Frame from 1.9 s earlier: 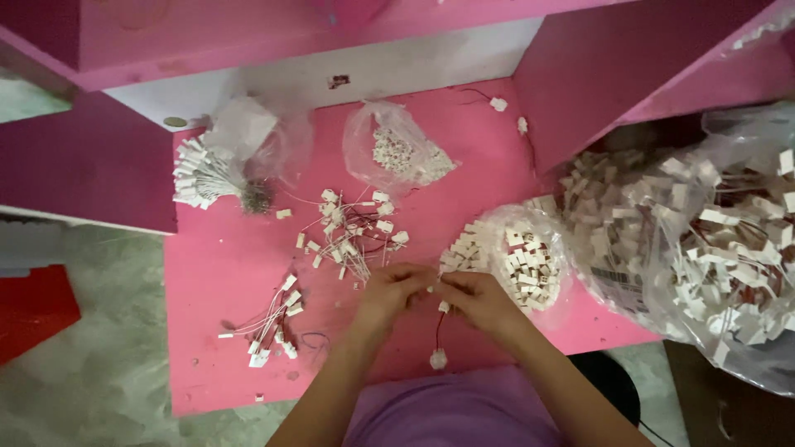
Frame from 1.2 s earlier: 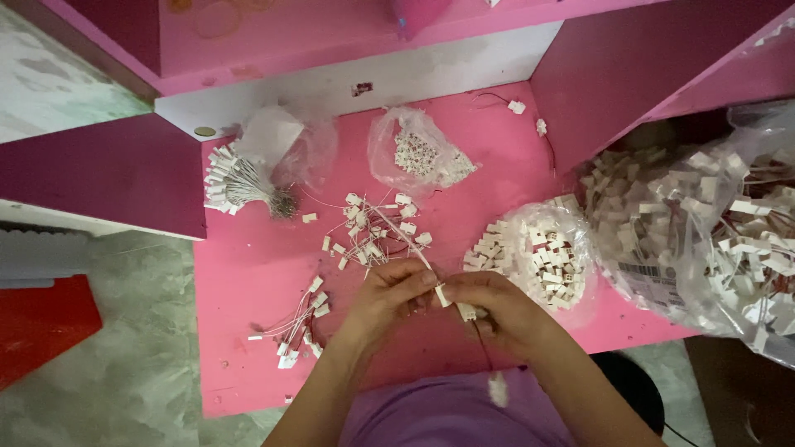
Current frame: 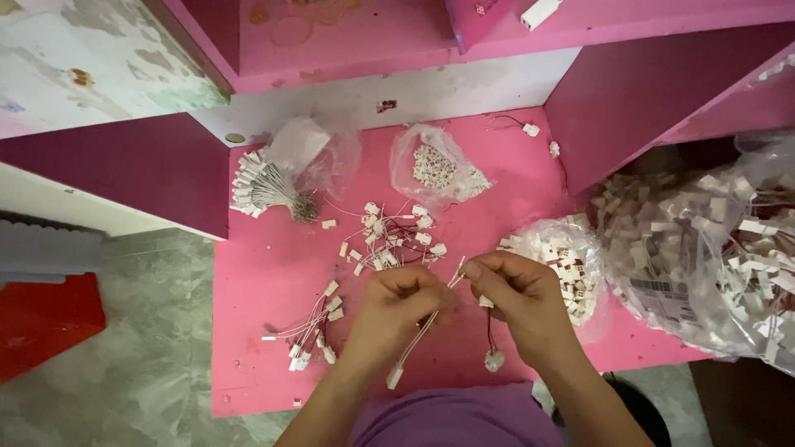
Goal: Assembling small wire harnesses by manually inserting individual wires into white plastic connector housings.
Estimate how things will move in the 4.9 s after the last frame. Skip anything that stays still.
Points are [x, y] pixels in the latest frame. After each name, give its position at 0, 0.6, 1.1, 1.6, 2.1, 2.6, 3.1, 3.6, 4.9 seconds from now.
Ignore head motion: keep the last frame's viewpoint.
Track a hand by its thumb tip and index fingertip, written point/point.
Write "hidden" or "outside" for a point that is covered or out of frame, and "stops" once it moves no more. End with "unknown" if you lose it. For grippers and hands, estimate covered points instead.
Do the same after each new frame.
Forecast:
red wire lead with white connectors: [491, 338] [476, 333] [472, 298] [465, 311] [467, 295] [457, 318] [481, 323] [441, 343] [382, 357]
white wire pair with small plug: [421, 333] [420, 330] [391, 384] [383, 380] [463, 296] [428, 319] [448, 323] [433, 328] [397, 299]
left hand: [444, 294]/[447, 305] [454, 290]/[455, 298] [464, 313]/[456, 319] [458, 316]/[453, 322] [458, 299]/[454, 307] [407, 271]/[413, 271] [396, 296]/[392, 290] [430, 298]/[434, 287] [380, 313]/[382, 298]
right hand: [474, 271]/[466, 274] [478, 273]/[469, 275] [489, 259]/[478, 272] [474, 276]/[471, 284] [471, 273]/[465, 279] [473, 274]/[465, 285] [491, 280]/[489, 297] [442, 299]/[438, 311] [458, 275]/[460, 278]

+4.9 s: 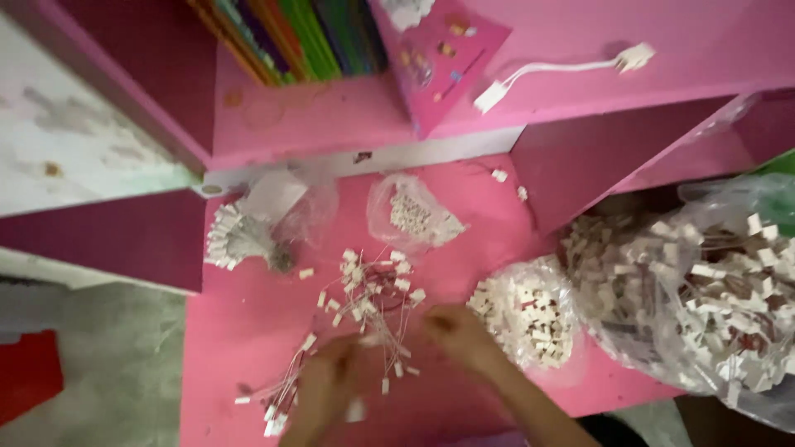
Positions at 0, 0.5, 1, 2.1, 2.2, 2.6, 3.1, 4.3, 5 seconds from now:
red wire lead with white connectors: [496, 174] [496, 174] hidden [417, 304] [420, 302] [406, 342] [404, 355] [399, 366] [364, 368]
red wire lead with white plug: [525, 200] hidden hidden [423, 315] [431, 313] [448, 314] [412, 317] stops
right hand: [430, 313]/[433, 315] [480, 201]/[496, 200] [476, 185]/[486, 181] [422, 322]/[428, 306] [428, 321]/[432, 307] [441, 316]/[442, 296] [439, 299]/[436, 305] [435, 308]/[432, 315] [450, 315]/[434, 297]

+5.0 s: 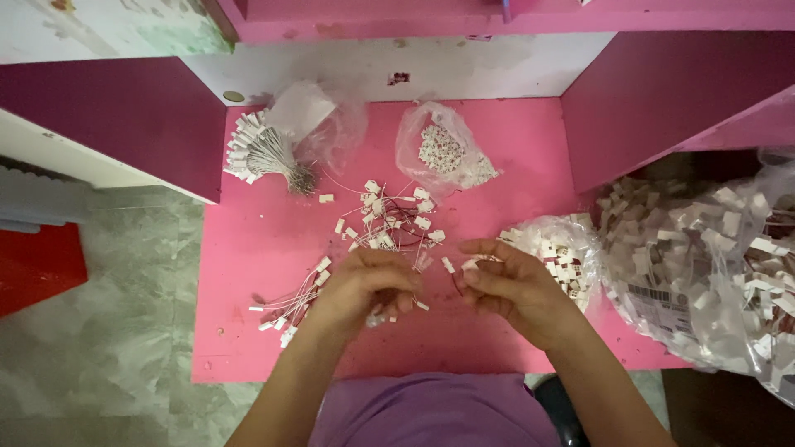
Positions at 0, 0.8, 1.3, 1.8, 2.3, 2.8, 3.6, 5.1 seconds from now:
red wire lead with white connectors: [379, 315] [446, 295] [404, 318] [398, 317] [439, 291] [444, 324] [429, 327] [421, 286]
left hand: [410, 281]/[415, 290] [434, 306]/[432, 317] [423, 303]/[420, 315] [431, 293]/[440, 306] [431, 288]/[428, 298] [360, 279]/[364, 276] [403, 279]/[395, 264] [418, 287]/[423, 272]
right hand: [474, 275]/[459, 255] [470, 274]/[446, 276] [453, 285]/[456, 293] [461, 277]/[459, 284] [449, 276]/[450, 285] [474, 290]/[467, 292] [456, 297]/[456, 304] [437, 282]/[428, 295]

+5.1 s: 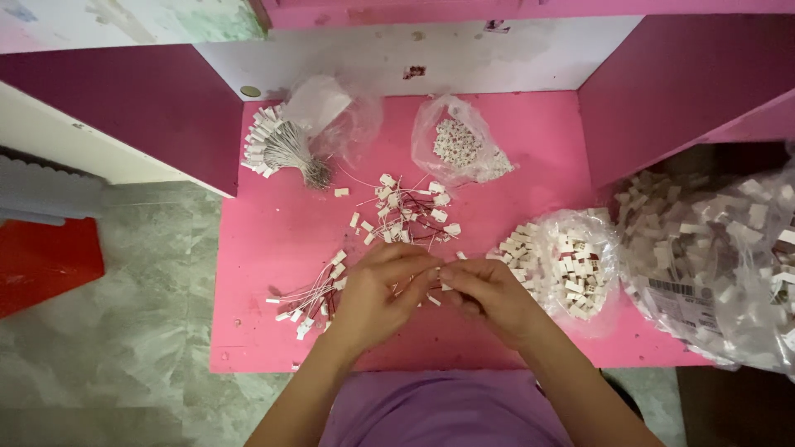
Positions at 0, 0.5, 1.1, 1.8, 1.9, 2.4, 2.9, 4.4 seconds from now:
red wire lead with white connectors: [435, 276] [432, 274] [436, 280] [441, 301] [447, 318] [414, 330] [422, 342] [444, 307]
white wire pair with small plug: [404, 287] [404, 287] [404, 287] [404, 287] [398, 286] [398, 294] [410, 269] [401, 319]
left hand: [432, 276]/[437, 261] [434, 282]/[436, 264] [439, 288]/[441, 267] [389, 287]/[383, 282] [386, 302]/[380, 295] [385, 317]/[377, 306] [405, 290]/[409, 286] [439, 287]/[445, 303]
right hand: [450, 272]/[441, 285] [457, 268]/[449, 271] [463, 260]/[466, 264] [464, 266]/[458, 269] [458, 272]/[453, 276] [423, 299]/[418, 292] [420, 304]/[414, 308] [455, 262]/[451, 275]

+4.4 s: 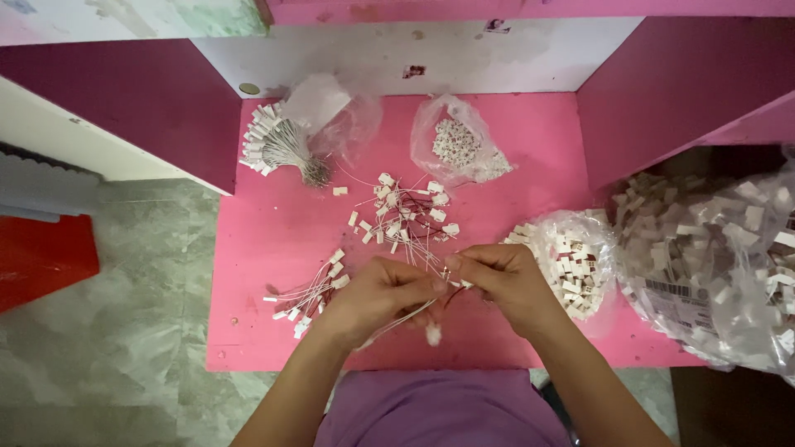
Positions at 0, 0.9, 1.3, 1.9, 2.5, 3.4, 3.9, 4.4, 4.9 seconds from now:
red wire lead with white connectors: [442, 308] [432, 297] [436, 289] [436, 289] [444, 271] [435, 263] [419, 283] [437, 274] [456, 288]
white wire pair with small plug: [401, 319] [442, 283] [441, 280] [442, 280] [441, 273] [430, 274] [424, 275] [427, 281] [430, 285]
left hand: [437, 288]/[443, 304] [431, 290]/[433, 302] [430, 288]/[432, 302] [428, 284]/[428, 295] [435, 280]/[437, 288] [437, 271]/[434, 278] [422, 266]/[427, 273] [432, 275]/[429, 275] [382, 277]/[381, 275]
right hand: [454, 263]/[450, 276] [463, 255]/[452, 255] [457, 258]/[448, 259] [457, 257]/[447, 255] [454, 257]/[445, 253] [440, 257]/[434, 254] [448, 253]/[440, 252] [442, 255]/[433, 257] [467, 258]/[464, 270]

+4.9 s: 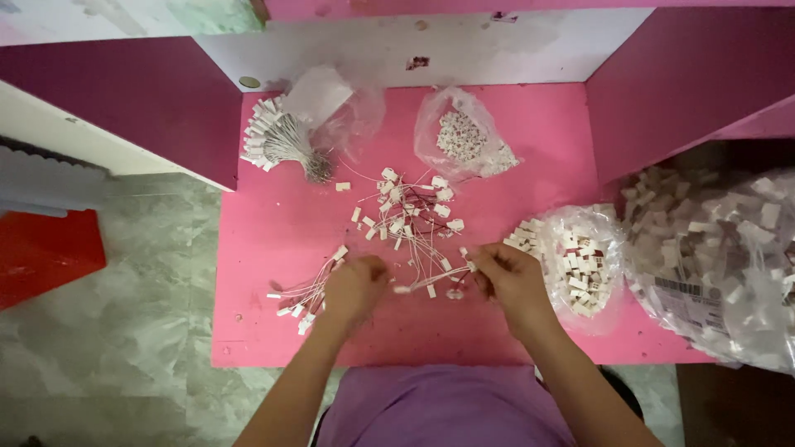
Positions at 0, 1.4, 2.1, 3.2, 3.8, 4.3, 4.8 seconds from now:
red wire lead with white connectors: [460, 283] [452, 307] [439, 264] [441, 263] hidden hidden hidden
red wire lead with white plug: [463, 252] [463, 252] [463, 252] [463, 252] [463, 252] [473, 271] [388, 232]
white wire pair with small plug: [434, 279] [431, 329] [439, 260] [436, 264] hidden hidden hidden
left hand: [385, 271]/[384, 269] [453, 257]/[461, 241] [461, 271]/[458, 246] [447, 272]/[446, 252] [352, 263]/[345, 254] [453, 265]/[457, 256] [373, 242]/[383, 237]
right hand: [471, 252]/[469, 264] [473, 250]/[460, 255] [485, 238]/[484, 247] [467, 246]/[462, 253] [487, 262]/[482, 255] [496, 270]/[495, 261] [552, 280]/[555, 243]

